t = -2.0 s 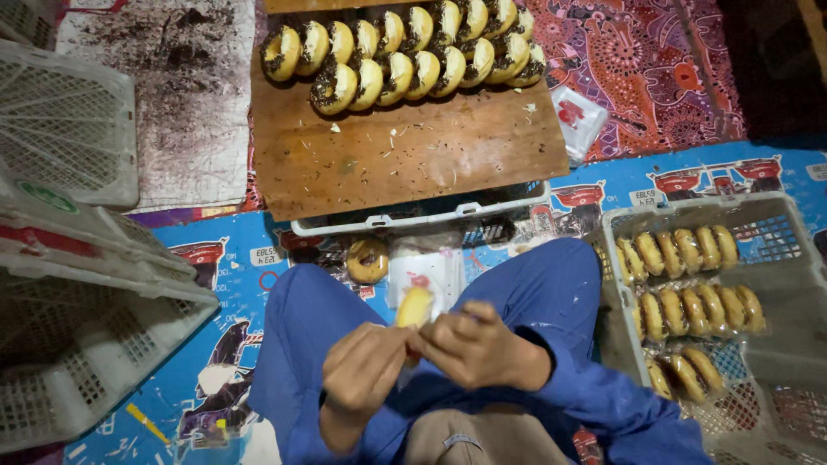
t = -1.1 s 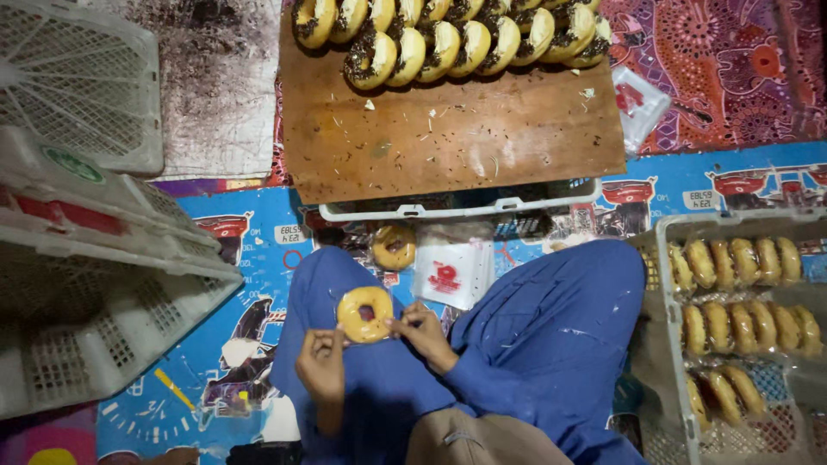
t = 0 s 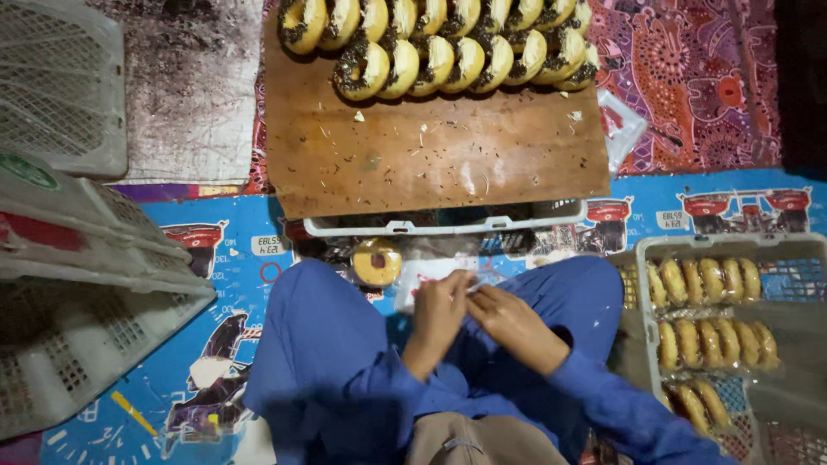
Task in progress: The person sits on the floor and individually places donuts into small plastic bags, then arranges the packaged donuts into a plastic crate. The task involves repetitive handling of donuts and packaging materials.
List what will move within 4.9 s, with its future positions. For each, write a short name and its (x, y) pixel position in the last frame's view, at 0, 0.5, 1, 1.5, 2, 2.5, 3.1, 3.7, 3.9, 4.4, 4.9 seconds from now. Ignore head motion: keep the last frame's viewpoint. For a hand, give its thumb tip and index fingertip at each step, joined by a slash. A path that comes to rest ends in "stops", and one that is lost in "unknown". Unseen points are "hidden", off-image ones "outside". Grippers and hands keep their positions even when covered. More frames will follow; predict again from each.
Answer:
chocolate and cheese topped donut: (360, 71) (360, 71) (353, 67) (391, 250) (389, 281) (492, 403) (417, 365) (344, 318) (349, 325) (369, 260) (367, 260)
clear plastic bag with red logo: (473, 282) (388, 233) (271, 248) (355, 249) (380, 270) (488, 395) (415, 362) (346, 317) (350, 326) (369, 260) (367, 260)
clear plastic bag with red logo: hidden hidden hidden hidden hidden hidden hidden hidden hidden (416, 287) (467, 278)
left hand: (464, 284)/(469, 281) (346, 267)/(359, 208) (219, 256)/(238, 233) (310, 255)/(336, 215) (373, 283)/(370, 224) (474, 340)/(458, 332) (408, 384)/(402, 372) (312, 332)/(309, 338) (323, 338)/(322, 348) (358, 269)/(339, 254) (476, 282)/(476, 284)
right hand: (479, 322)/(467, 305) (380, 294)/(370, 239) (359, 95)/(365, 33) (404, 292)/(411, 230) (438, 312)/(440, 297) (499, 347)/(490, 315) (500, 286)/(497, 257) (384, 299)/(386, 307) (379, 333)/(390, 336) (433, 271)/(435, 262) (470, 313)/(460, 297)

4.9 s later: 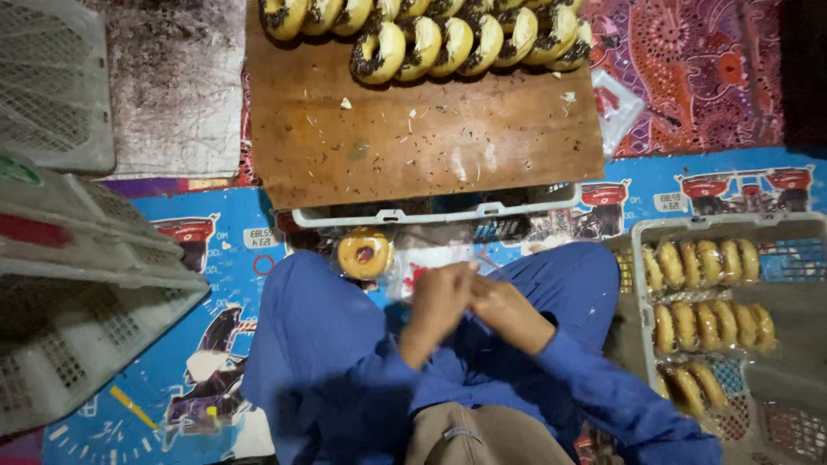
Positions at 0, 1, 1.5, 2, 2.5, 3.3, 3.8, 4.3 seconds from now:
chocolate and cheese topped donut: (377, 53) (367, 57) (366, 250) (413, 293) (467, 351) (367, 354) (344, 320) (366, 253)
clear plastic bag with red logo: (463, 269) (277, 236) (362, 249) (406, 282) (456, 330) (366, 346) (345, 318) (365, 253)
left hand: (472, 273)/(473, 274) (234, 244)/(262, 219) (318, 261)/(338, 219) (397, 288)/(415, 263) (442, 363)/(438, 357) (320, 294)/(324, 298) (324, 335)/(317, 342) (366, 240)/(356, 247)
right hand: (467, 304)/(456, 287) (380, 93)/(378, 23) (377, 294)/(396, 224) (427, 321)/(452, 279) (480, 352)/(463, 327) (394, 293)/(401, 298) (368, 325)/(384, 318) (371, 253)/(386, 245)

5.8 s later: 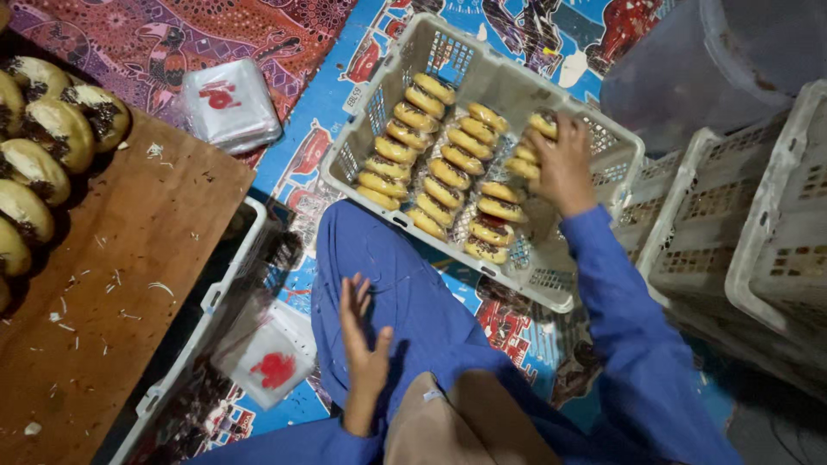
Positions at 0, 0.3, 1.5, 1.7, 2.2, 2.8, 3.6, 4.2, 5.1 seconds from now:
bagged donut: (523, 169) (498, 180) (498, 197) stops
bagged donut: (530, 154) (505, 168) (506, 182) stops
chocolate and cheese topped donut: (536, 139) (510, 156) (511, 169) stops
chocolate and cheese topped donut: (544, 125) (517, 143) (517, 155) stops
clear plastic bag with red logo: (271, 362) (271, 362) (270, 376) (243, 394) (188, 398) (136, 426) outside outside outside
left hand: (393, 325)/(343, 280) (278, 397)/(275, 370) (274, 376)/(274, 396) (252, 373)/(263, 369) (227, 383)/(194, 367) (265, 413)/(226, 394) outside outside outside/(190, 443)
right hand: (525, 182)/(526, 129) (483, 188)/(505, 144) (268, 347)/(263, 343) (280, 360)/(274, 357) (278, 359)/(271, 350) (238, 393)/(177, 380) (23, 312)/outside outside outside

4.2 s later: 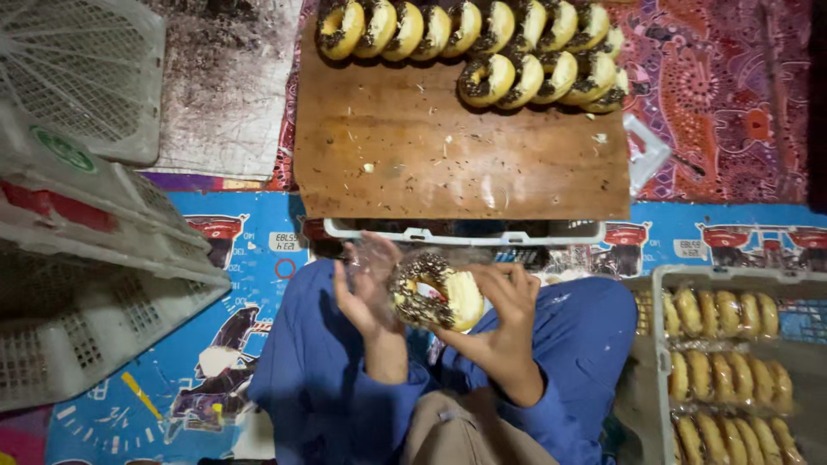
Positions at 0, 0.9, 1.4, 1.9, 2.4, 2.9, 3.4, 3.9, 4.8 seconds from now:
chocolate and cheese topped donut: (437, 293) (447, 341) (519, 398) (460, 406) (408, 389) (398, 384) (364, 328) (393, 263) (390, 265)
clear plastic bag with red logo: (376, 271) (439, 330) (511, 390) (460, 400) (406, 394) (396, 389) (366, 329) (393, 263) (394, 267)
clear plastic bag with red logo: hidden hidden hidden hidden hidden hidden hidden (436, 299) (466, 273)
left hand: (333, 263)/(346, 241) (428, 334)/(441, 290) (479, 400)/(475, 387) (432, 407)/(433, 399) (364, 333)/(364, 336) (351, 311)/(354, 317) (342, 342)/(337, 348) (394, 273)/(386, 255) (509, 315)/(524, 291)
right hand: (434, 324)/(460, 278) (474, 349)/(479, 334) (526, 392)/(514, 368) (512, 332)/(513, 314) (480, 305)/(472, 308) (431, 314)/(430, 323) (403, 327)/(416, 332) (446, 283)/(446, 277) (465, 321)/(460, 292)

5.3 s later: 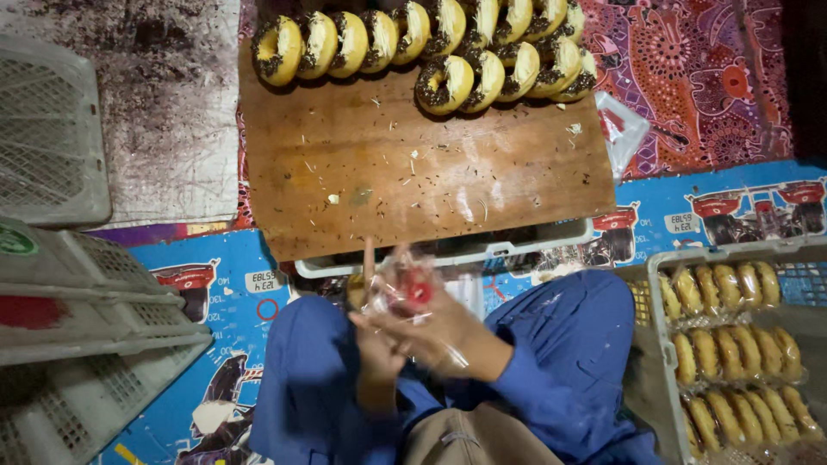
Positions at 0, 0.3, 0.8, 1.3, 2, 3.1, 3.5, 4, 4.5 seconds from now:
chocolate and cheese topped donut: (443, 85) (443, 85) (402, 254) (404, 370) outside outside (358, 372) (361, 331) (369, 297)
clear plastic bag with red logo: (411, 292) (298, 295) (322, 282) (396, 364) outside outside (358, 371) (361, 331) (369, 297)
left hand: (359, 315)/(378, 256) (263, 297)/(276, 281) (272, 289)/(298, 256) (368, 337)/(373, 276) (461, 408)/(459, 398) (338, 459)/(335, 454) (305, 353)/(307, 355) (340, 331)/(329, 338) (380, 307)/(362, 283)
right hand: (399, 345)/(366, 316) (417, 183)/(417, 130) (413, 285)/(434, 194) (411, 377)/(446, 306) (496, 426)/(472, 377) (495, 351)/(477, 307) (378, 308)/(385, 322) (426, 307)/(436, 292) (433, 289)/(433, 283)

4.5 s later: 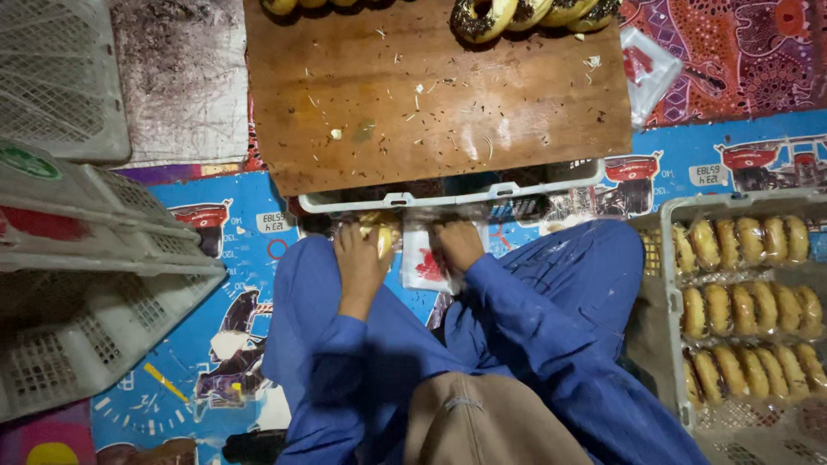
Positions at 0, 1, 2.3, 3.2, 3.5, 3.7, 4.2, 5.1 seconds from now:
chocolate and cheese topped donut: (482, 15) (482, 15) (426, 210) (500, 341) (489, 366) (491, 371) (390, 382) (372, 229)
clear plastic bag with red logo: (429, 260) (487, 214) (363, 195) (487, 314) (480, 317) (483, 321) (395, 358) (374, 231)
left hand: (390, 252)/(373, 228) (523, 273)/(533, 242) (310, 199)/(333, 154) (411, 286)/(437, 267) (467, 352)/(462, 348) (461, 350)/(446, 344) (344, 302)/(346, 306) (358, 230)/(347, 234)
right hand: (445, 240)/(445, 234) (474, 236)/(466, 199) (434, 251)/(460, 203) (484, 316)/(470, 300) (496, 350)/(480, 321) (480, 359)/(473, 348) (457, 311)/(438, 268) (451, 236)/(452, 226)

